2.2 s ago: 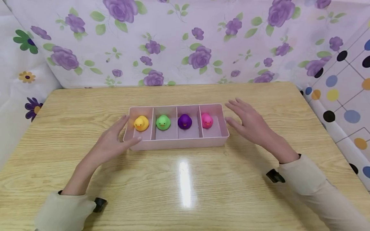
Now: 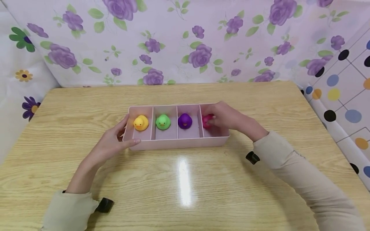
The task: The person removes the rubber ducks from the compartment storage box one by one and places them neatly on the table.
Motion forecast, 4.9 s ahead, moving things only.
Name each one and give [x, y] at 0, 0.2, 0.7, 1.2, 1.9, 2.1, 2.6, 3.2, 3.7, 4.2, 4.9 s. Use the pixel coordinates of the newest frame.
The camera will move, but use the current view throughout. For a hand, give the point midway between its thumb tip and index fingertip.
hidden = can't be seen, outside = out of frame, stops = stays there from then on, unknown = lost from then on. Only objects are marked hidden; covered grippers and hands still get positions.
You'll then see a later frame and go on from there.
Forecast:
pink rubber duck: [207, 121] [207, 121] [208, 120] [208, 119] [208, 115] [209, 113] [216, 108] [225, 104] [230, 105] [230, 109] [229, 113]
right hand: [203, 123] [202, 121] [201, 118] [202, 117] [205, 113] [206, 111] [213, 106] [222, 101] [227, 102] [226, 107] [226, 110]

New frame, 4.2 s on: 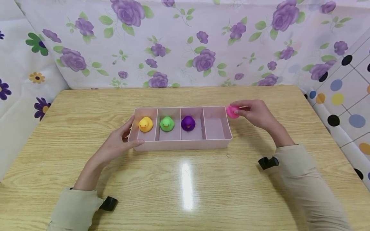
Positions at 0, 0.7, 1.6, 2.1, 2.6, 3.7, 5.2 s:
right hand: [229, 109] [229, 112] [227, 114] [231, 107] [223, 106] [201, 113] [183, 122]

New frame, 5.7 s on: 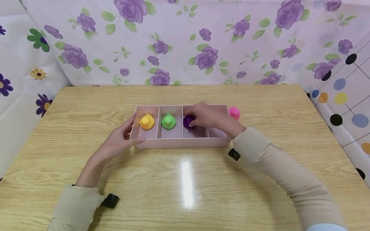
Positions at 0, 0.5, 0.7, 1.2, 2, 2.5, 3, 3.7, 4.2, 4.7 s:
purple rubber duck: [188, 122] [188, 123] [188, 123] [189, 124] [190, 123] [191, 122] [198, 118] [206, 111] [214, 108] [221, 106]
right hand: [184, 122] [185, 122] [185, 122] [184, 123] [186, 122] [187, 122] [195, 115] [205, 109] [213, 107] [220, 105]

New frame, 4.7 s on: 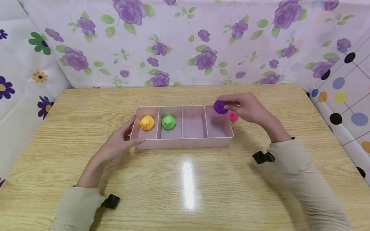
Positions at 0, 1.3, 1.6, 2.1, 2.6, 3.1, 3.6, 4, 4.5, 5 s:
purple rubber duck: [220, 107] [238, 104] [242, 105] [246, 108] [248, 112] [246, 114] stops
right hand: [219, 105] [236, 102] [239, 103] [243, 106] [246, 110] [244, 112] [243, 104] [234, 102] [219, 104] [206, 104]

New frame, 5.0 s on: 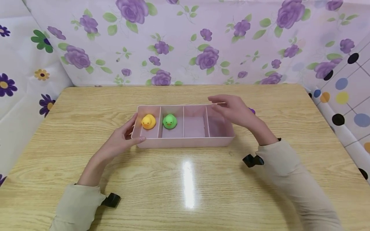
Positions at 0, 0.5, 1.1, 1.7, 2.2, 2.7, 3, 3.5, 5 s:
green rubber duck: [170, 121] [170, 121] [170, 121] [170, 121] [170, 121] [170, 121] [168, 122] [168, 122] [174, 115]
right hand: [207, 104] [194, 106] [179, 109] [167, 109] [162, 113] [161, 121] [162, 121] [164, 124] [168, 112]

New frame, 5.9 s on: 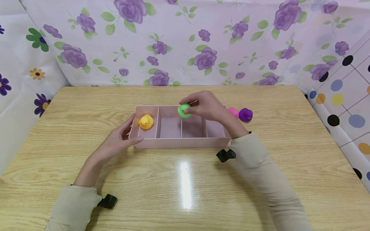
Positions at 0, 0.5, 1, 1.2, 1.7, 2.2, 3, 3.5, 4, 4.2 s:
green rubber duck: [184, 111] [196, 110] [207, 109] [211, 108] [220, 105] [231, 106] [247, 105] [255, 107] [260, 111] [260, 112]
right hand: [181, 109] [191, 107] [202, 105] [206, 103] [216, 101] [227, 102] [244, 102] [252, 103] [257, 106] [257, 108]

